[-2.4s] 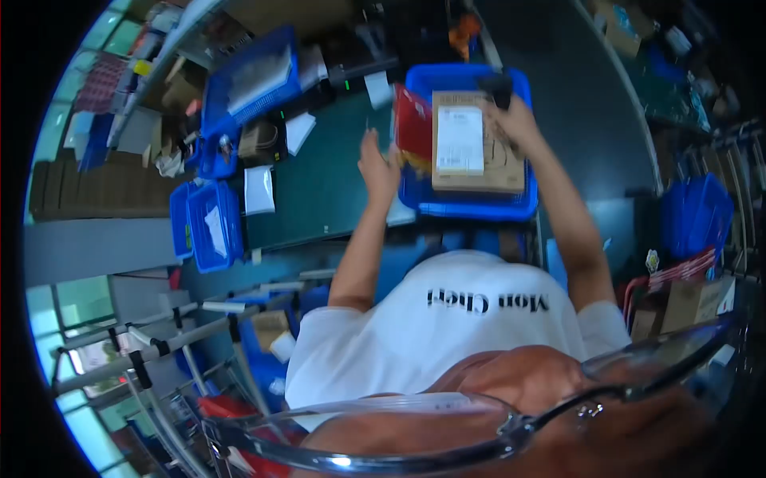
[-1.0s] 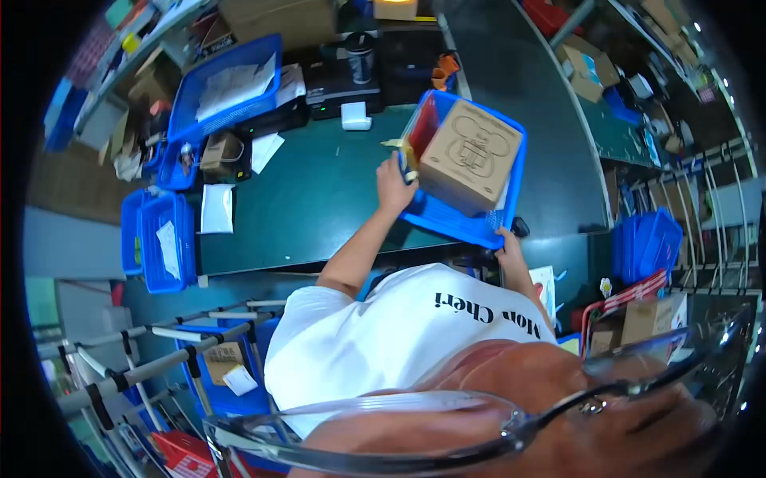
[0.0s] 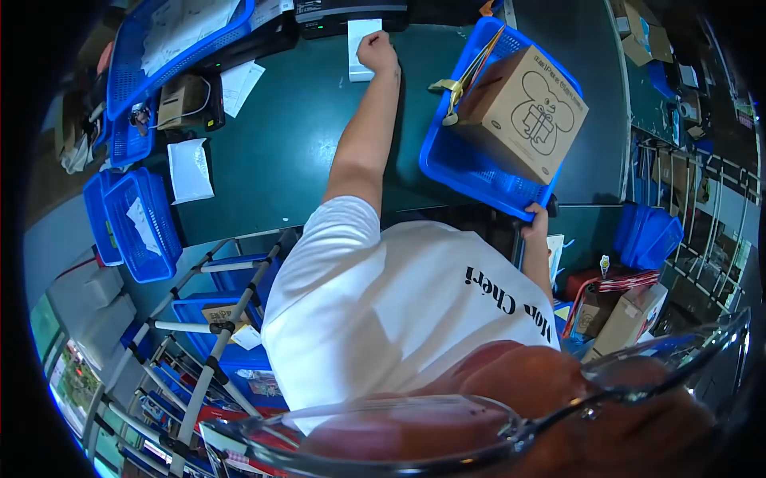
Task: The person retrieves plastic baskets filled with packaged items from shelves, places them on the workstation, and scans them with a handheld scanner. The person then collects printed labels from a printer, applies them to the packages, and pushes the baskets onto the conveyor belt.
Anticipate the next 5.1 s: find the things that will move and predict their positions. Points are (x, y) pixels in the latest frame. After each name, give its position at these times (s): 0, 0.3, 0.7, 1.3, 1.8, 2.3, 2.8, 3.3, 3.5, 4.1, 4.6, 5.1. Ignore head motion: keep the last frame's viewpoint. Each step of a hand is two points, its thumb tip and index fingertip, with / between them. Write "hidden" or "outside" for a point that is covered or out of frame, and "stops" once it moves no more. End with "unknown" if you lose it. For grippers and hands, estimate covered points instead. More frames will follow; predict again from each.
black handheld barcode scanner: (551, 207) (551, 207) (551, 206) (551, 207) (547, 212) (567, 165) (286, 385) (229, 435) (240, 443) (249, 470) (520, 314) (567, 207)
blue plastic basket: (503, 122) (504, 118) (515, 131) (518, 117) (577, 170) (647, 239) stops
cardboard box with mouse drawing: (527, 115) (529, 111) (538, 123) (544, 110) (606, 168) (662, 267) stops
white printed label: (361, 43) (363, 38) (394, 41) (385, 28) (596, 165) (671, 284) stops
red plastic basket: hidden hidden hidden hidden hidden hidden (302, 477) (302, 477) outside outside (379, 325) (478, 155)
red plastic basket: hidden hidden hidden hidden hidden hidden outside outside (290, 468) outside (314, 441) (312, 248)
red and white carton: hidden hidden hidden hidden hidden hidden hidden (247, 446) (242, 449) (241, 466) (397, 323) (519, 156)
flat brown cardboard box: hidden hidden hidden hidden hidden hidden hidden (269, 437) (267, 436) (273, 451) (408, 327) (481, 189)
white order slip: hidden hidden hidden hidden hidden hidden hidden hidden hidden hidden (317, 337) (470, 131)
blue Pingu penguin box: hidden hidden hidden hidden hidden hidden outside (292, 477) (282, 465) outside (302, 449) (314, 235)
white order slip: hidden hidden hidden hidden hidden hidden hidden (306, 477) (300, 467) outside (332, 454) (314, 290)
left hand: (384, 32)/(383, 33) (384, 22)/(377, 24) (400, 26)/(398, 26) (375, 28)/(369, 28) (555, 156)/(569, 119) (438, 260)/(420, 239) (352, 372)/(348, 368) (313, 477)/outside (312, 475)/outside outside (355, 476)/(335, 472) (299, 355)/(288, 338)
right hand: (527, 207)/(527, 195) (527, 207)/(527, 195) (527, 206)/(528, 204) (526, 206)/(528, 201) (527, 209)/(529, 203) (571, 154)/(560, 147) (307, 384)/(295, 375) (240, 437)/(235, 427) (257, 445)/(245, 435) (269, 466)/(257, 457) (491, 329)/(472, 309) (536, 211)/(539, 200)

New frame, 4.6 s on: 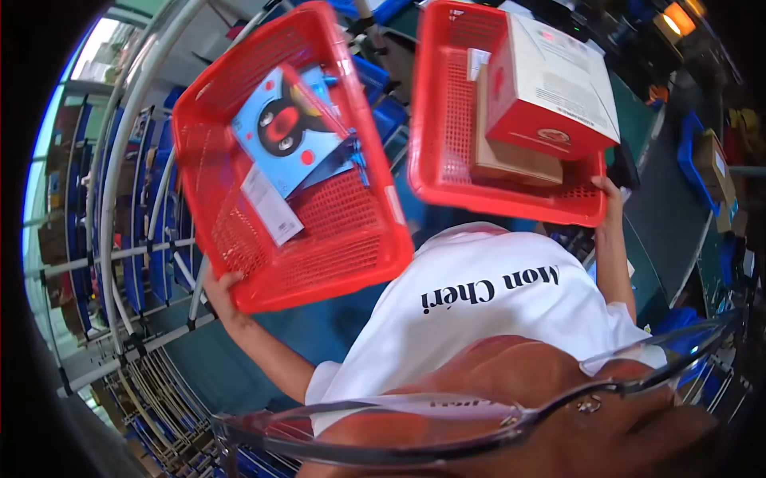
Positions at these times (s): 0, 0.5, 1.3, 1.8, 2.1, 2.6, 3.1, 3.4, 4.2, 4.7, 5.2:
black handheld barcode scanner: (625, 171) (644, 222) (659, 215) (671, 215) (659, 230) (651, 216) (691, 131) (687, 113) (668, 207) (638, 241) (687, 274)
red plastic basket: (509, 117) (600, 150) (595, 154) (595, 154) (595, 154) (595, 154) (595, 154) (595, 154) (611, 146) (659, 166) (715, 244)
red plastic basket: (291, 161) (480, 84) (490, 41) stops
red and white carton: (551, 90) (629, 155) (623, 159) (623, 159) (623, 159) (623, 159) (623, 159) (623, 159) (636, 155) (675, 185) (716, 255)
flat brown cardboard box: (515, 155) (592, 170) (585, 170) (585, 170) (585, 170) (585, 170) (585, 170) (585, 170) (588, 175) (610, 186) (684, 246)
white order slip: (479, 63) (608, 121) (621, 133) (631, 147) (630, 152) (625, 155) (658, 108) (646, 95) (602, 110) (645, 137) (708, 226)
blue Pingu penguin box: (287, 129) (491, 74) (505, 41) stops
white order slip: (270, 206) (457, 98) (471, 53) stops
left hand: (238, 274)/(227, 244) (401, 100)/(411, 87) (617, 128)/(611, 127) (623, 140)/(628, 140) (619, 146)/(624, 145) (621, 143)/(622, 141) (649, 103)/(650, 109) (638, 93)/(639, 99) (602, 106)/(601, 88) (632, 123)/(634, 122) (587, 146)/(582, 140)
right hand: (595, 179)/(583, 164) (622, 210)/(625, 207) (647, 205)/(649, 209) (661, 204)/(661, 207) (649, 214)/(650, 218) (640, 201)/(643, 204) (705, 150)/(679, 132) (701, 127)/(674, 114) (649, 197)/(656, 208) (629, 227)/(630, 223) (692, 261)/(691, 264)

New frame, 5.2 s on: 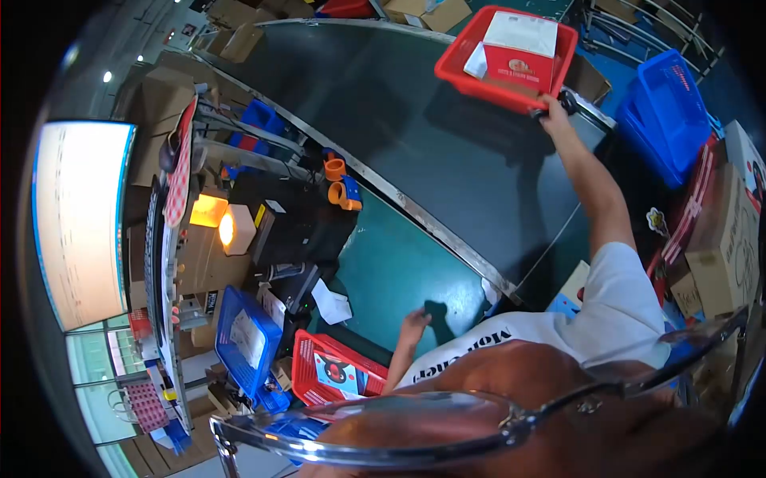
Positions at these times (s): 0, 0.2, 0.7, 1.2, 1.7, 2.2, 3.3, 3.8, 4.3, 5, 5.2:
black handheld barcode scanner: (560, 105) (523, 66) (415, 277) (403, 285) (403, 285) (403, 285) (403, 285) (403, 285) (403, 285) (450, 270) (463, 236)
white label backing strip: (332, 304) (332, 304) (332, 304) (331, 303) (349, 303) (366, 349) (356, 374) (263, 384) hidden hidden hidden
red plastic basket: (506, 60) (510, 33) (502, 14) stops
red plastic basket: (335, 373) (335, 373) (335, 373) (335, 373) (335, 373) (335, 373) (335, 373) (335, 373) (335, 373) (369, 342) (376, 337)
red and white carton: (519, 50) (523, 25) outside hidden hidden hidden hidden hidden hidden hidden hidden
blue Pingu penguin box: (336, 373) (336, 373) (336, 373) (336, 373) (336, 373) (336, 373) (336, 373) (336, 373) (336, 373) (363, 323) (369, 306)
white order slip: (355, 400) (355, 400) (355, 400) (355, 400) (355, 400) (355, 400) (355, 400) (355, 400) (355, 400) (382, 360) (386, 349)
black computer mouse: (169, 155) (171, 148) (176, 130) (184, 111) (183, 113) (182, 117) (181, 115) (186, 102) hidden hidden hidden
left hand: (430, 316)/(424, 311) (429, 324)/(424, 319) (403, 328)/(398, 322) (329, 307)/(313, 316) (349, 313)/(353, 314) (353, 361)/(338, 358) (356, 391)/(347, 383) (264, 400)/(257, 390) (258, 385)/(256, 391) (358, 358)/(339, 357) (391, 333)/(364, 333)
right hand: (539, 94)/(541, 91) (502, 68)/(505, 68) (424, 275)/(408, 263) (158, 168)/(151, 148) (164, 163)/(159, 151) (163, 163)/(158, 151) (164, 162)/(158, 150) (165, 149)/(158, 137) (293, 322)/(282, 315) (454, 278)/(451, 257) (474, 258)/(475, 244)

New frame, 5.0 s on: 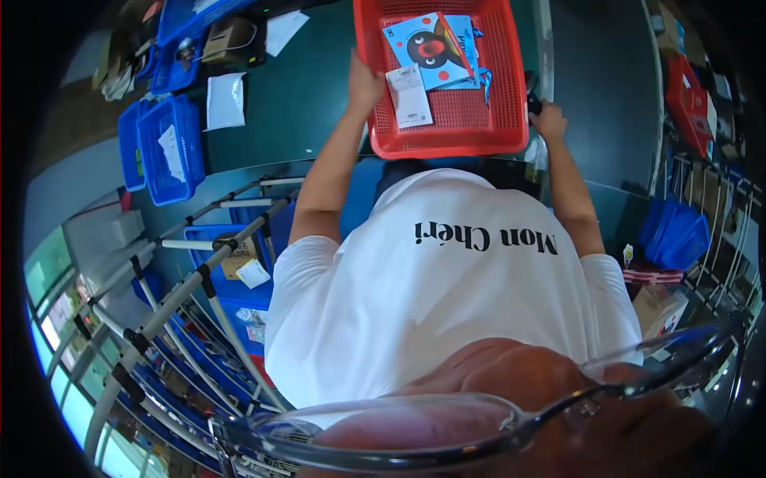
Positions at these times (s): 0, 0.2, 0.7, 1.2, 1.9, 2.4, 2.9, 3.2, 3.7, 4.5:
black handheld barcode scanner: (535, 108) (576, 109) (537, 115) (477, 113) (459, 123) (473, 55) (476, 44) (465, 48) (515, 84) hidden
red plastic basket: (443, 69) (467, 74) (467, 74) (467, 74) (467, 74) (467, 74) (467, 74) (467, 74) (467, 74) (453, 95)
blue Pingu penguin box: (427, 50) (453, 46) (453, 46) (454, 46) (411, 41) (332, 42) (342, 39) (362, 33) (393, 26) (454, 83)
white order slip: (409, 97) (430, 93) (464, 99) (453, 105) (453, 105) (453, 105) (453, 105) (453, 105) (453, 105) (436, 129)
left hand: (383, 72)/(362, 52) (452, 86)/(427, 59) (441, 96)/(441, 73) (451, 54)/(436, 50) (395, 23)/(411, 17) (353, 44)/(386, 31) (356, 47)/(399, 36) (378, 44)/(411, 44) (402, 40)/(437, 47) (313, 314)/(312, 309)
right hand: (529, 115)/(543, 103) (562, 125)/(566, 119) (531, 109)/(529, 127) (477, 129)/(484, 117) (460, 144)/(471, 120) (470, 35)/(471, 63) (490, 15)/(465, 48) (502, 17)/(452, 68) (555, 67)/(495, 95) (500, 155)/(497, 149)

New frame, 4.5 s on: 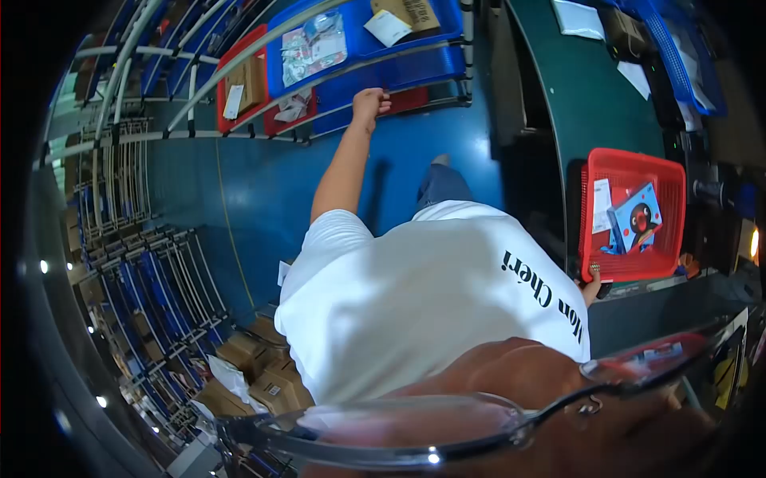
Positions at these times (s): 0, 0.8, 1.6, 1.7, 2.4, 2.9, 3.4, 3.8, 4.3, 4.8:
black handheld barcode scanner: hidden hidden (565, 377) (575, 387) (596, 371) (585, 365) (651, 302) (659, 288) (649, 270) (643, 254)
red plastic basket: (633, 217) (616, 203) (638, 314) (631, 323) (629, 320) (621, 334) (694, 351) stops
blue Pingu penguin box: (636, 217) (634, 220) (668, 352) (665, 359) (675, 330) (666, 354) hidden hidden hidden hidden
white order slip: (601, 206) (586, 192) (633, 309) (639, 317) (641, 297) (647, 325) hidden hidden hidden hidden
blue plastic basket: (401, 22) outside (612, 212) (630, 229) (666, 264) stops
cardboard box with Chinese print: (407, 12) outside (582, 190) (605, 212) (620, 247) (620, 247) (620, 247) (624, 254) (637, 267) (649, 274)
white order slip with yellow card: (388, 27) (387, 9) (572, 179) (602, 197) (646, 246) (646, 246) (654, 260) (654, 260) (662, 266) (674, 274)
left hand: (382, 91)/(385, 89) (367, 35)/(368, 35) (531, 161)/(533, 157) (574, 170)/(576, 166) (675, 166)/(667, 159) (705, 285)/(707, 280) (653, 248)/(655, 235) (630, 228)/(642, 225) (638, 241)/(647, 239) (654, 243)/(666, 246)
right hand: (589, 267)/(590, 262) (562, 250)/(568, 247) (580, 380)/(585, 376) (586, 383)/(590, 378) (600, 351)/(598, 351) (597, 375)/(599, 370) (659, 312)/(646, 299) (667, 296)/(655, 280) (651, 273)/(638, 281) (637, 249)/(636, 268)

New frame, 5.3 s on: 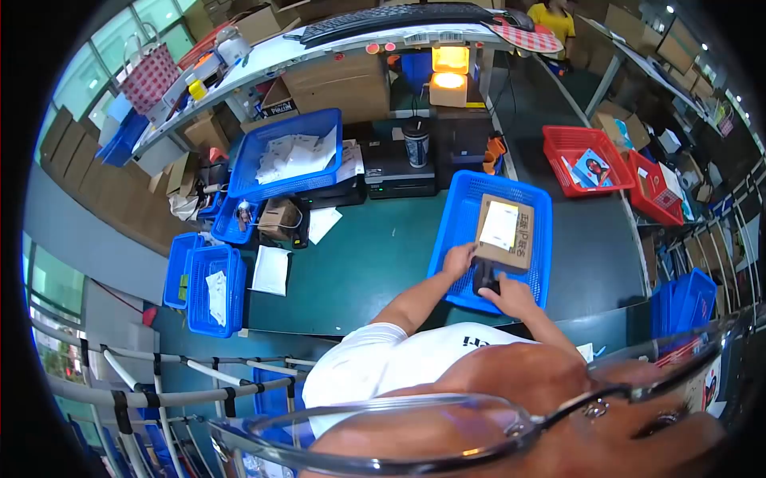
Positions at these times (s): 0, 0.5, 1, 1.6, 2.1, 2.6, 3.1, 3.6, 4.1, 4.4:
black handheld barcode scanner: (485, 277) (527, 126) (463, 73) (460, 91) (611, 430) (602, 436) (567, 279) (552, 305) stops
blue plastic basket: (493, 243) (493, 243) (493, 243) (491, 242) (521, 271) (521, 271) (503, 257) (491, 254) stops
cardboard box with Chinese print: (504, 232) (502, 234) (502, 234) (498, 231) (523, 254) (523, 254) (511, 240) (502, 239) (503, 243) (506, 246)
white order slip with yellow card: (499, 225) (492, 217) (469, 203) (467, 255) (471, 254) (475, 253) (478, 251) (450, 250) (453, 255) (459, 261)
small yellow packet: hidden hidden hidden hidden hidden hidden (509, 284) (492, 285) stops
white printed label: hidden hidden hidden hidden hidden hidden hidden hidden (338, 204) (337, 219)
left hand: (474, 254)/(476, 240) (505, 241)/(480, 207) (460, 225)/(460, 211) (452, 264)/(450, 254) (508, 297)/(505, 293) (538, 346)/(536, 342) (486, 284)/(485, 274) (432, 237)/(432, 232) (344, 207)/(345, 208) (348, 198)/(344, 201)
right hand: (483, 290)/(503, 283) (546, 118)/(519, 136) (479, 37)/(451, 65) (455, 117)/(456, 121) (599, 436)/(615, 431) (594, 442)/(610, 434) (548, 292)/(553, 290) (531, 314)/(531, 310) (530, 319)/(531, 311) (531, 323)/(532, 317)

